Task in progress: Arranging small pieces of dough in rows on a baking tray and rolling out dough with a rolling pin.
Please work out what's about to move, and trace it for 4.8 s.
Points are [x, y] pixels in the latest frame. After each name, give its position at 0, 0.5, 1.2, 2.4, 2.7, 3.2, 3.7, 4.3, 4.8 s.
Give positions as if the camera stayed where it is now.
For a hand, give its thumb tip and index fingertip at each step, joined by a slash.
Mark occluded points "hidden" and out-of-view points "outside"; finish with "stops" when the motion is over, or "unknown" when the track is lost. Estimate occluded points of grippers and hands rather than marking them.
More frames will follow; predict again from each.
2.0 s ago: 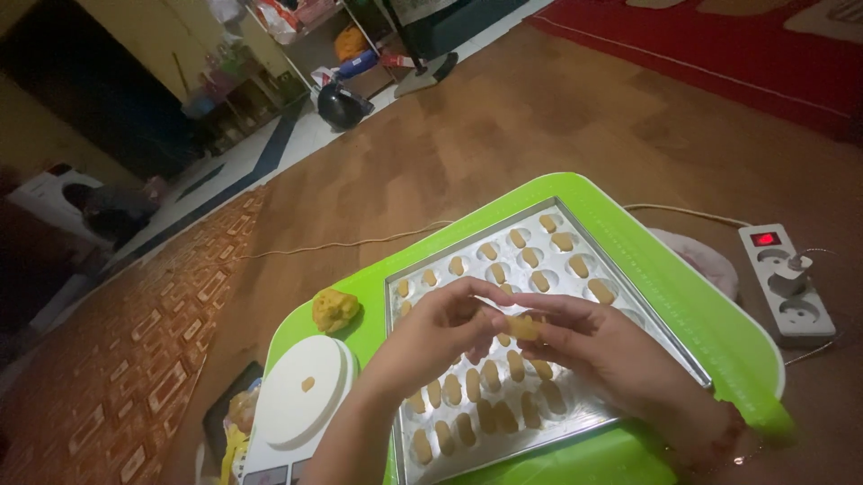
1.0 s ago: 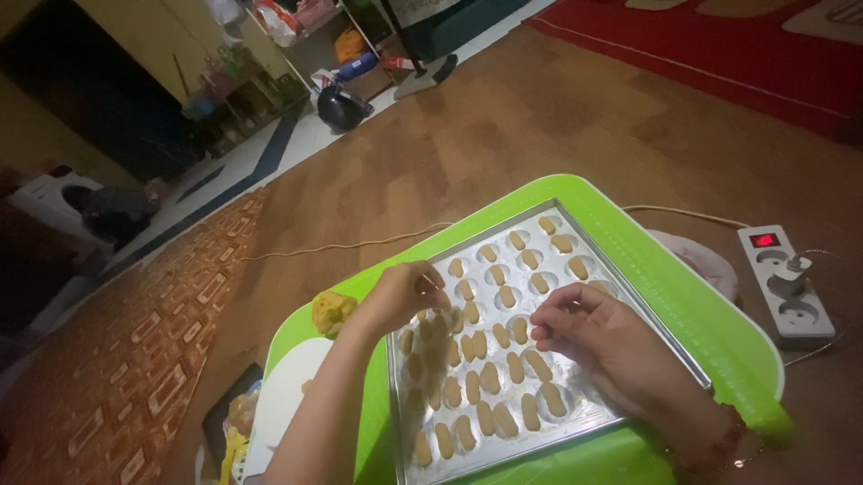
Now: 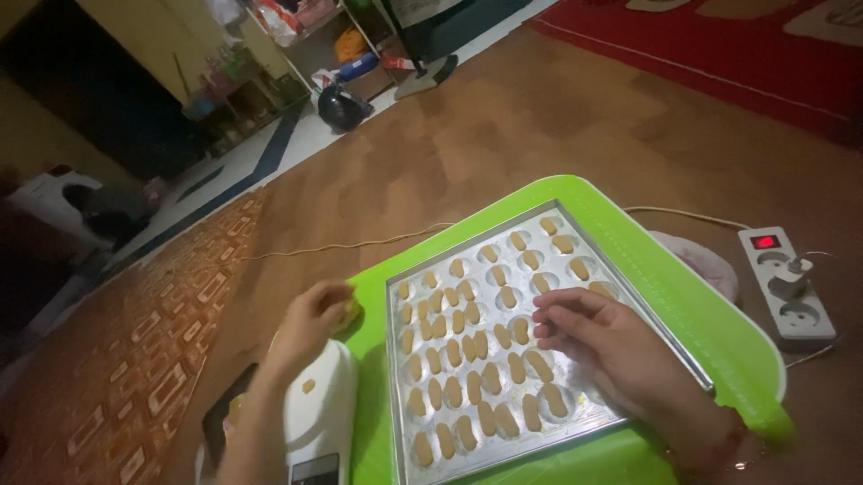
small scrap of dough: [309, 385] [302, 385] [465, 353] [522, 344] [514, 351] [509, 366] [511, 366] [510, 360] [515, 357]
left hand: [344, 312]/[349, 292] [304, 390]/[302, 381] [474, 369]/[478, 340] [509, 358]/[512, 342] [520, 364]/[507, 347] [496, 363]/[498, 355] [497, 365]/[513, 350] [508, 375]/[497, 361] [513, 374]/[499, 356]
right hand: [557, 318]/[538, 306] [569, 299]/[534, 308] [539, 350]/[507, 330] [532, 377]/[520, 294] [523, 382]/[504, 309] [528, 374]/[505, 328] [533, 372]/[510, 334] [525, 376]/[505, 316] [524, 365]/[511, 312]

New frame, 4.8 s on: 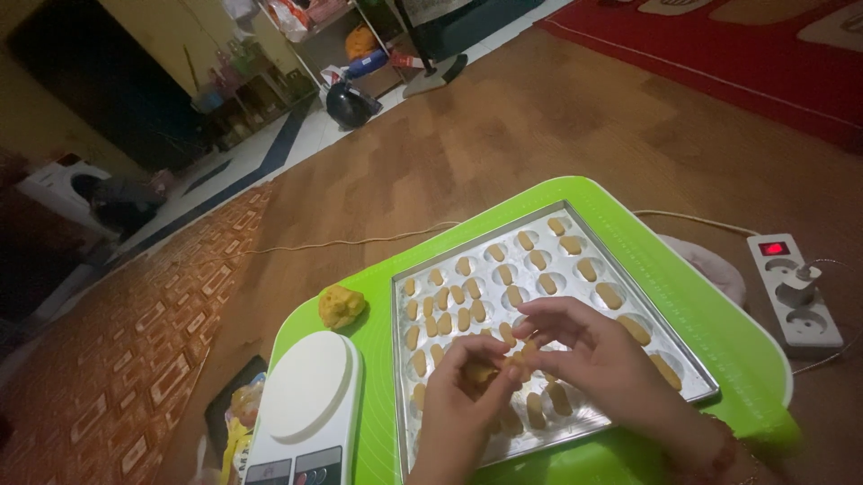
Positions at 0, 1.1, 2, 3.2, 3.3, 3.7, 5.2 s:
small scrap of dough: [523, 356] [530, 354] [569, 380] [578, 382] [579, 383] [579, 383] hidden
left hand: [520, 372]/[506, 354] [530, 365]/[526, 372] [485, 380]/[494, 374] [290, 415]/[302, 402] [291, 417]/[301, 405] [276, 359]/[280, 343] [278, 284]/[312, 240]
right hand: [531, 363]/[519, 311] [539, 354]/[529, 323] [577, 393]/[557, 368] [615, 427]/[574, 414] [611, 421]/[579, 416] [599, 427]/[571, 400] [375, 356]/[354, 236]

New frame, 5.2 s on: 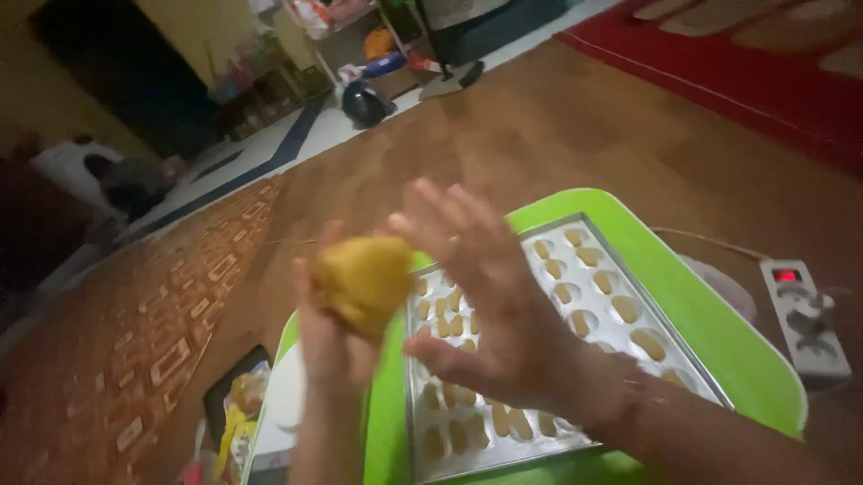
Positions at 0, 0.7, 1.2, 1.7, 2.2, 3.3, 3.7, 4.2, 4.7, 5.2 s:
metal baking tray with dough pieces: [542, 345] [542, 345] [542, 345] [542, 345] [542, 345] [491, 318] [316, 317] [298, 348] [295, 358] [254, 393]
large lump of yellow dough: [364, 280] [441, 328] [425, 353] [413, 378] [423, 387] [708, 180] [591, 237] [559, 369] [482, 387] [500, 385]
left hand: [299, 266]/[336, 226] [409, 284]/[467, 274] [411, 288]/[461, 281] [376, 298]/[415, 318] [287, 371]/[376, 260] [364, 342]/[366, 328] [248, 405]/[244, 395] [254, 405]/[251, 400] [253, 411]/[256, 411] [218, 449]/[223, 439]
right hand: [407, 348]/[397, 226] [421, 300]/[433, 317] [398, 437]/[371, 275] [451, 463]/[404, 345] [452, 365]/[452, 332] [712, 178]/[687, 161] [605, 145]/[578, 195] [513, 317]/[519, 291] [485, 366]/[458, 341] [460, 370]/[495, 372]

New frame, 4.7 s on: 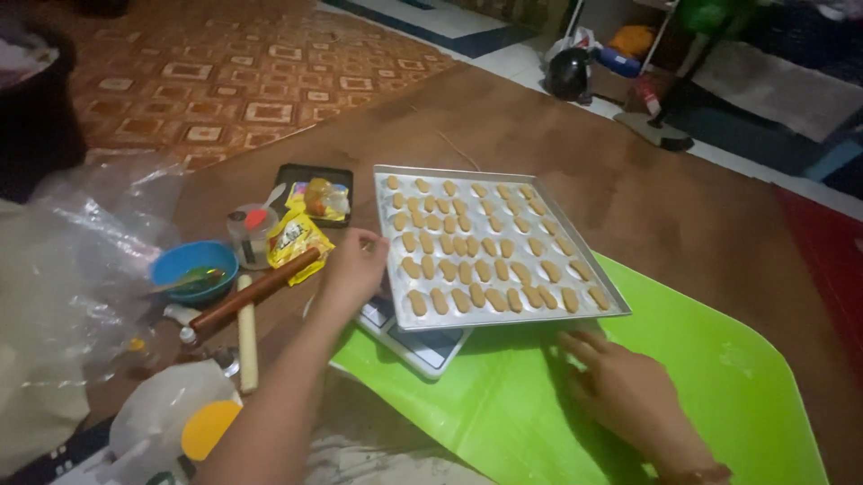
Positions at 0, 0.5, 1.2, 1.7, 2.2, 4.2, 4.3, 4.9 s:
large lump of yellow dough: [583, 391] [614, 405] [669, 430] [649, 412] [646, 412] [654, 424] stops
brown wooden rolling pin: [254, 292] [254, 292] [254, 292] [254, 292] [254, 292] [254, 292] [255, 298] [260, 315]
left hand: [384, 245]/[374, 245] [349, 249]/[348, 243] [594, 370]/[599, 334] [768, 476]/[746, 419] [726, 484]/[740, 460] [561, 331]/[602, 296] [356, 210]/[370, 196] [235, 326]/[229, 334]
right hand: [572, 375]/[561, 339] [557, 361]/[582, 388] [747, 409]/[752, 402] [823, 451]/[792, 434] [723, 433]/[721, 400] [715, 383]/[702, 372] [645, 383]/[640, 382] outside/[750, 439]

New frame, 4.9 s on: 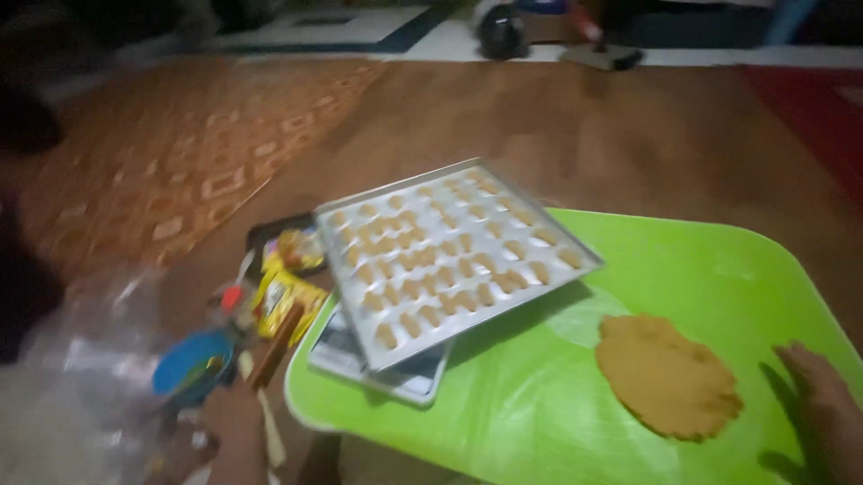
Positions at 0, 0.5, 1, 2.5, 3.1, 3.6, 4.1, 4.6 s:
brown wooden rolling pin: [263, 368] [161, 255] [607, 356] [655, 385] [620, 344] [646, 380] [657, 388] [624, 345]
left hand: [242, 385]/[239, 394] [199, 296]/[190, 289] [579, 395]/[576, 365] [677, 452]/[650, 362] [622, 329]/[582, 284] [669, 414]/[617, 337] [677, 427]/[631, 350] [607, 319]/[579, 281]
right hand: [762, 441]/[781, 362] [859, 344]/[854, 294] [648, 298]/[666, 278] [716, 376]/[718, 340] [628, 279]/[648, 255] [697, 348]/[689, 322] [720, 363]/[706, 330] [639, 273]/[647, 250]

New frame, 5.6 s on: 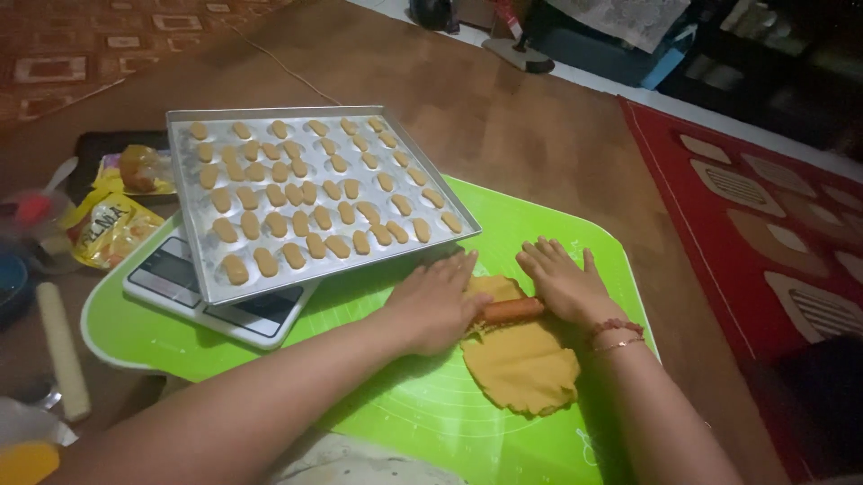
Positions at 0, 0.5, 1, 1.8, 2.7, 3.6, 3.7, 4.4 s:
brown wooden rolling pin: [499, 313] [516, 340] [504, 317] [504, 321] [528, 357] [501, 342] [501, 337] [502, 327]
left hand: [489, 288]/[473, 253] [528, 379]/[526, 314] [502, 308]/[467, 263] [496, 294]/[460, 257] [471, 420]/[502, 327] [457, 354]/[459, 285] [446, 340]/[457, 298] [434, 348]/[476, 288]
right hand: [518, 263]/[523, 247] [544, 303]/[546, 275] [525, 273]/[531, 245] [523, 276]/[535, 246] [596, 320]/[580, 327] [544, 275]/[543, 247] [540, 264]/[542, 240] [545, 252]/[543, 242]

